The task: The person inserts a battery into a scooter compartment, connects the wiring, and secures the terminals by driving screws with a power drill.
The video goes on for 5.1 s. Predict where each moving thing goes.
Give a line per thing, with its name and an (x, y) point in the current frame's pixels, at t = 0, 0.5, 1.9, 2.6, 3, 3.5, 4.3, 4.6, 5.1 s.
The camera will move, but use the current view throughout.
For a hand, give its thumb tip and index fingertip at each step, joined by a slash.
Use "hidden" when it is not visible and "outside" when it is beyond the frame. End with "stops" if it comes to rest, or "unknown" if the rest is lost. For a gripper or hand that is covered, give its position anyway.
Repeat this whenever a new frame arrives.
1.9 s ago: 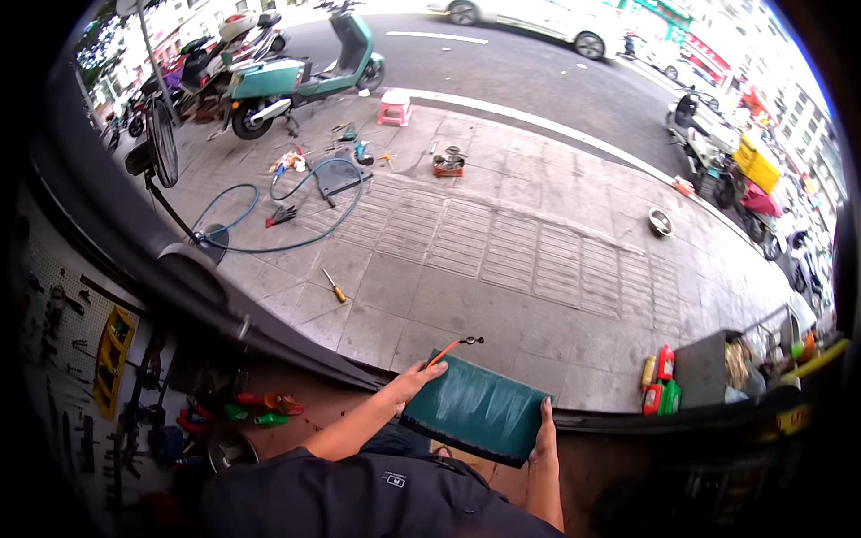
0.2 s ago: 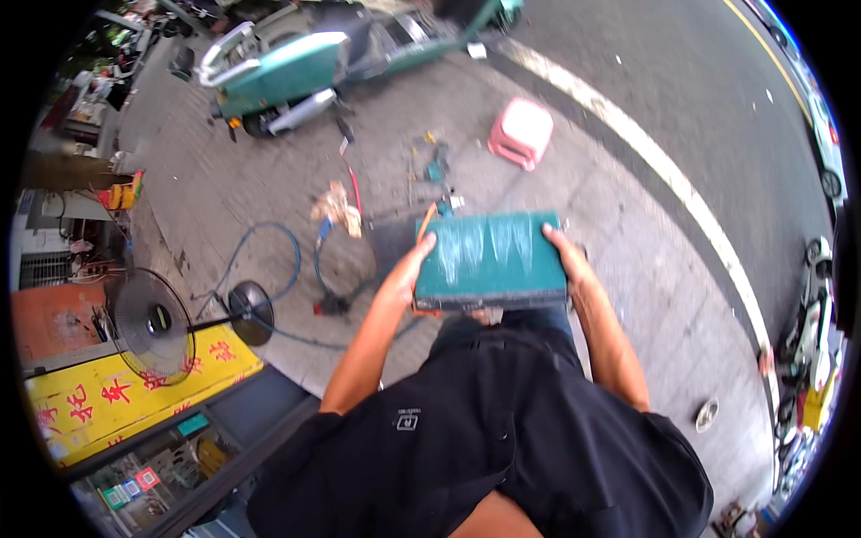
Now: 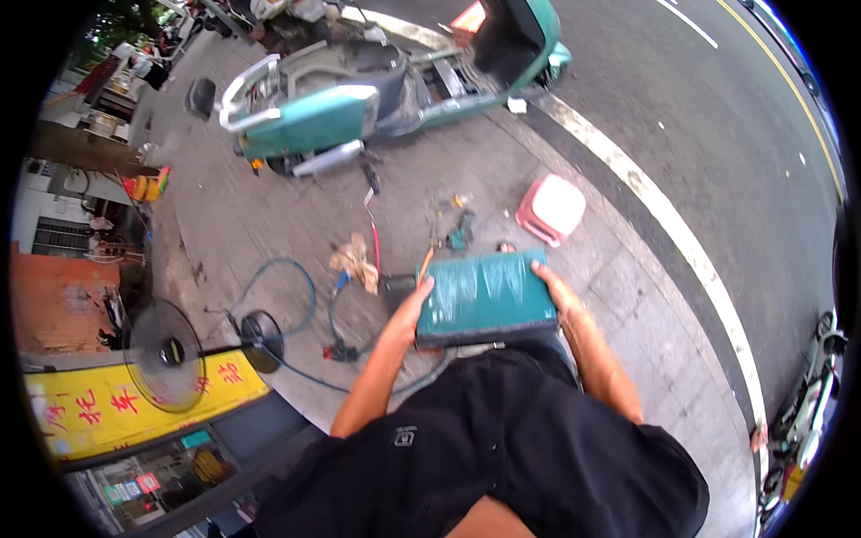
green battery with black top and orange lead: (487, 299) (463, 166) (453, 129) (460, 124) (456, 119) (461, 111) (440, 84) (457, 96) (475, 105)
left hand: (427, 279)/(442, 287) (409, 164)/(427, 181) (423, 148)/(442, 153) (431, 109)/(425, 127) (436, 101)/(427, 115) (447, 77)/(443, 88) (426, 95)/(430, 100) (472, 128)/(487, 124) (475, 125)/(491, 111)
right hand: (530, 263)/(516, 270) (488, 120)/(487, 140) (442, 103)/(458, 115) (493, 119)/(491, 133) (486, 118)/(479, 132) (492, 113)/(495, 123) (442, 93)/(456, 76) (435, 84)/(448, 67) (423, 57)/(430, 57)

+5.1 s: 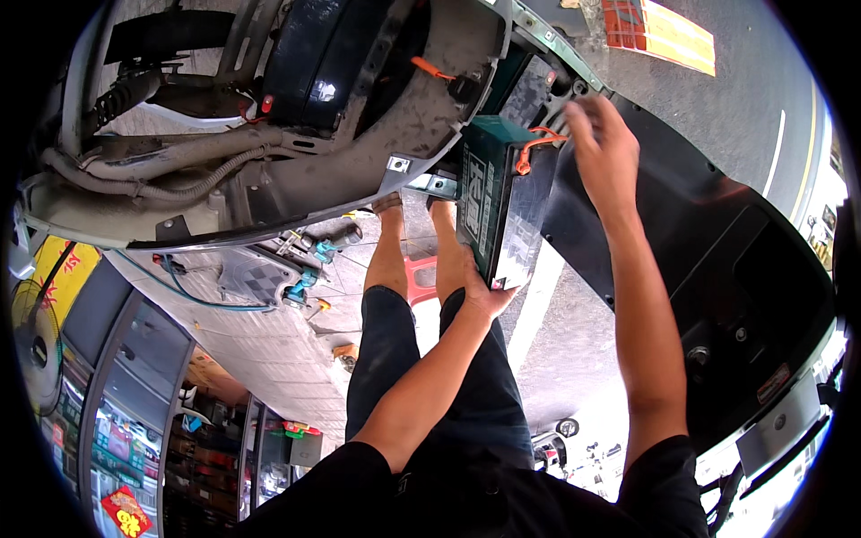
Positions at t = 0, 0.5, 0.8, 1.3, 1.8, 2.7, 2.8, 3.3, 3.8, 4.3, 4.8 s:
green battery with black top and orange lead: (503, 199) (507, 201) (514, 173) (528, 124) (521, 121) (499, 117) (494, 119) (494, 118) (497, 110) (488, 110) (490, 97)
left hand: (461, 244)/(504, 238) (464, 240)/(503, 235) (456, 217)/(493, 211) (467, 171)/(494, 173) (456, 158)/(481, 160) (433, 149)/(466, 153) (434, 149)/(466, 154) (432, 149)/(463, 151) (431, 153)/(464, 151) (429, 153)/(465, 154) (443, 155)/(468, 179)
right hand: (558, 110)/(568, 108) (492, 159)/(500, 126) (524, 119)/(525, 91) (560, 66)/(560, 55) (549, 54)/(548, 60) (500, 47)/(513, 52) (498, 48)/(511, 48) (491, 53)/(512, 48) (494, 60)/(519, 51) (489, 60)/(513, 46) (512, 34)/(527, 25)

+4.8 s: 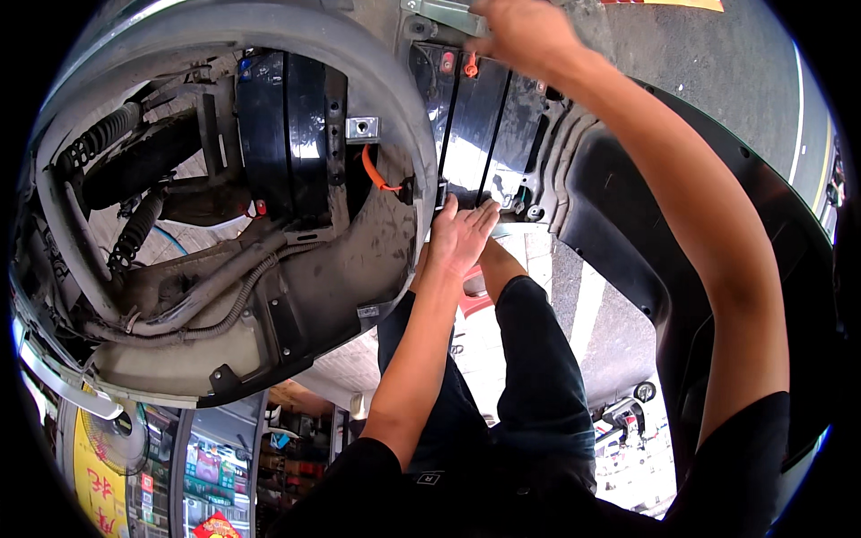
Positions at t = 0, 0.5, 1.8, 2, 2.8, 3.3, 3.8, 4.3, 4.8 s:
green battery with black top and orange lead: (474, 129) (470, 131) (469, 158) stops
pink plastic stool: (474, 293) (474, 293) (474, 293) (474, 293) (469, 285) (424, 271) stops
left hand: (448, 193)/(482, 205) (454, 254)/(475, 250) (495, 408)/(503, 394) (503, 395)/(512, 382) (448, 250)/(437, 233) (459, 298)/(456, 274) (310, 298)/(307, 284) (367, 247)/(357, 250) (353, 263)/(353, 259)
right hand: (473, 50)/(488, 31) (447, 123)/(468, 88) (593, 359)/(590, 345) (589, 334)/(585, 326) (466, 314)/(458, 294) (444, 219)/(445, 215) (503, 222)/(505, 206) (510, 256)/(513, 234) (513, 242)/(516, 225)

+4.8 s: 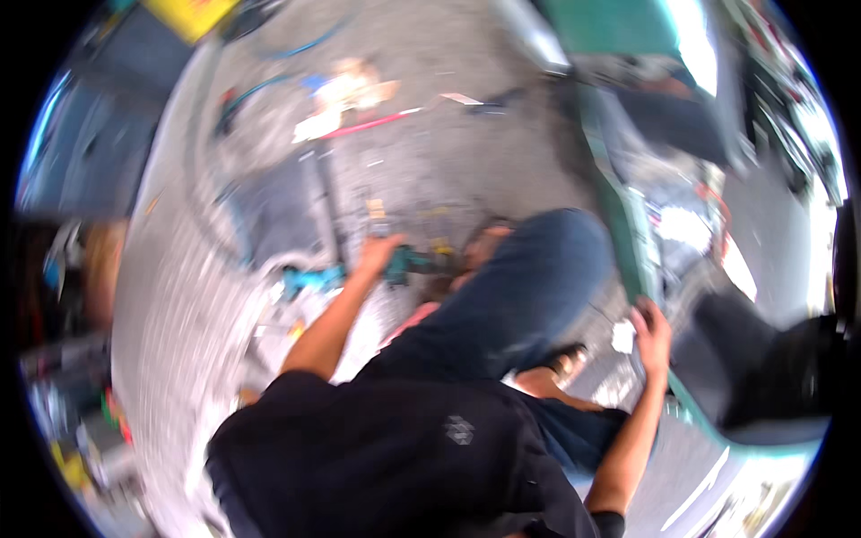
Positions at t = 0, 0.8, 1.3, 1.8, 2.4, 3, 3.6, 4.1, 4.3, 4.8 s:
teal cordless drill with yellow bit: (402, 262) (594, 255) (667, 267) (713, 210) (726, 215) (639, 241) (555, 252) (516, 257) (510, 273) (504, 269)
left hand: (403, 232)/(395, 235) (589, 177)/(588, 205) (603, 193)/(642, 167) (582, 36)/(644, 12) (681, 59)/(718, 61) (620, 176)/(653, 162) (527, 214)/(546, 203) (515, 261)/(524, 254) (510, 264)/(520, 257) (501, 257)/(509, 248)
right hand: (635, 312)/(640, 303) (578, 287)/(617, 248) (627, 255)/(623, 241) (654, 225)/(670, 186) (697, 191)/(689, 173) (587, 433)/(583, 428) (484, 425)/(482, 428) (452, 370)/(458, 371) (464, 381)/(463, 383) (653, 490)/(651, 490)

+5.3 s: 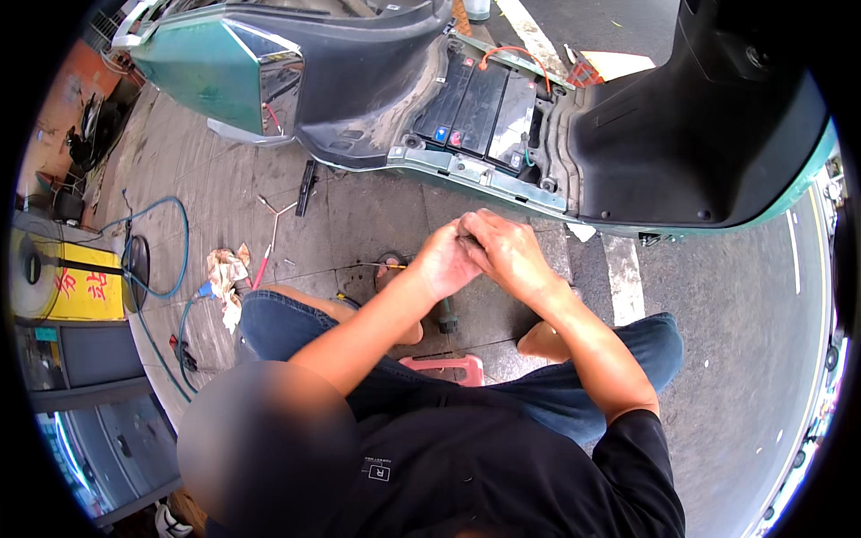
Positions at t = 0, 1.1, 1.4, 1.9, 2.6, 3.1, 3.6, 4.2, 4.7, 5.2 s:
teal cordless drill with yellow bit: (445, 304) (445, 304) (444, 287) (434, 291) (591, 230) (583, 246) (587, 248) (613, 241) (646, 269) (618, 263)
small metal terminal screw: hidden (441, 213) (433, 165) (430, 138) (441, 146) (448, 151) (451, 151) (492, 114) (589, 152) (555, 163)
left hand: (466, 217)/(485, 222) (432, 207)/(439, 203) (421, 165)/(430, 160) (417, 140)/(424, 135) (389, 141)/(393, 138) (438, 151)/(445, 149) (439, 152)/(447, 144) (449, 121)/(476, 125) (524, 152)/(517, 133) (501, 140)/(499, 144)
right hand: (473, 241)/(479, 231) (449, 222)/(449, 210) (446, 289)/(460, 282) (425, 298)/(434, 299) (586, 255)/(566, 239) (583, 271)/(573, 251) (595, 268)/(580, 255) (616, 259)/(601, 241) (648, 286)/(642, 267) (621, 280)/(613, 267)

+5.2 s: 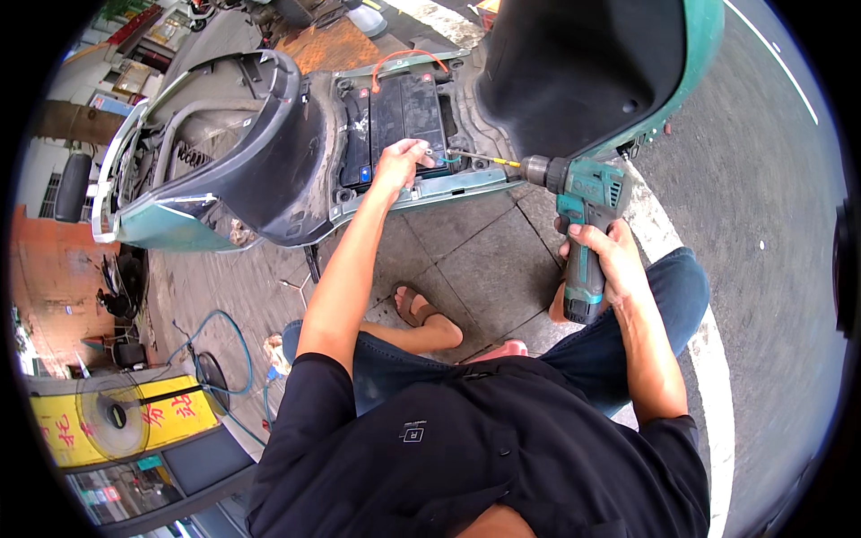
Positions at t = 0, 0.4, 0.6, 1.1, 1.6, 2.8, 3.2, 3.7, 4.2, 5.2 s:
teal cordless drill with yellow bit: (588, 202) (554, 170) (547, 161) (515, 123) (470, 73) (439, 71) (436, 70) (432, 73) (450, 80) (453, 81)
small metal terminal screw: (449, 152) (429, 156) (427, 156) (427, 160) (420, 162) (410, 164) (409, 163) (406, 159) (409, 157) hidden
short green wire: (451, 161) (455, 161) (458, 160) (461, 160) (460, 156) (451, 156) (448, 166) (448, 163) (449, 164) (414, 172)
left hand: (423, 144)/(428, 146) (433, 153)/(439, 147) (438, 153)/(443, 147) (449, 145)/(456, 143) (438, 124)/(446, 121) (479, 180)/(464, 171) (457, 188)/(451, 181) (454, 196)/(449, 169) (455, 200)/(450, 172) (461, 113)/(428, 86)
right hand: (575, 228)/(568, 216) (545, 195)/(544, 188) (539, 187)/(541, 182) (523, 154)/(526, 135) (474, 94)/(489, 88) (444, 93)/(462, 86) (444, 92)/(461, 83) (440, 98)/(456, 83) (464, 105)/(471, 94) (454, 108)/(464, 97)

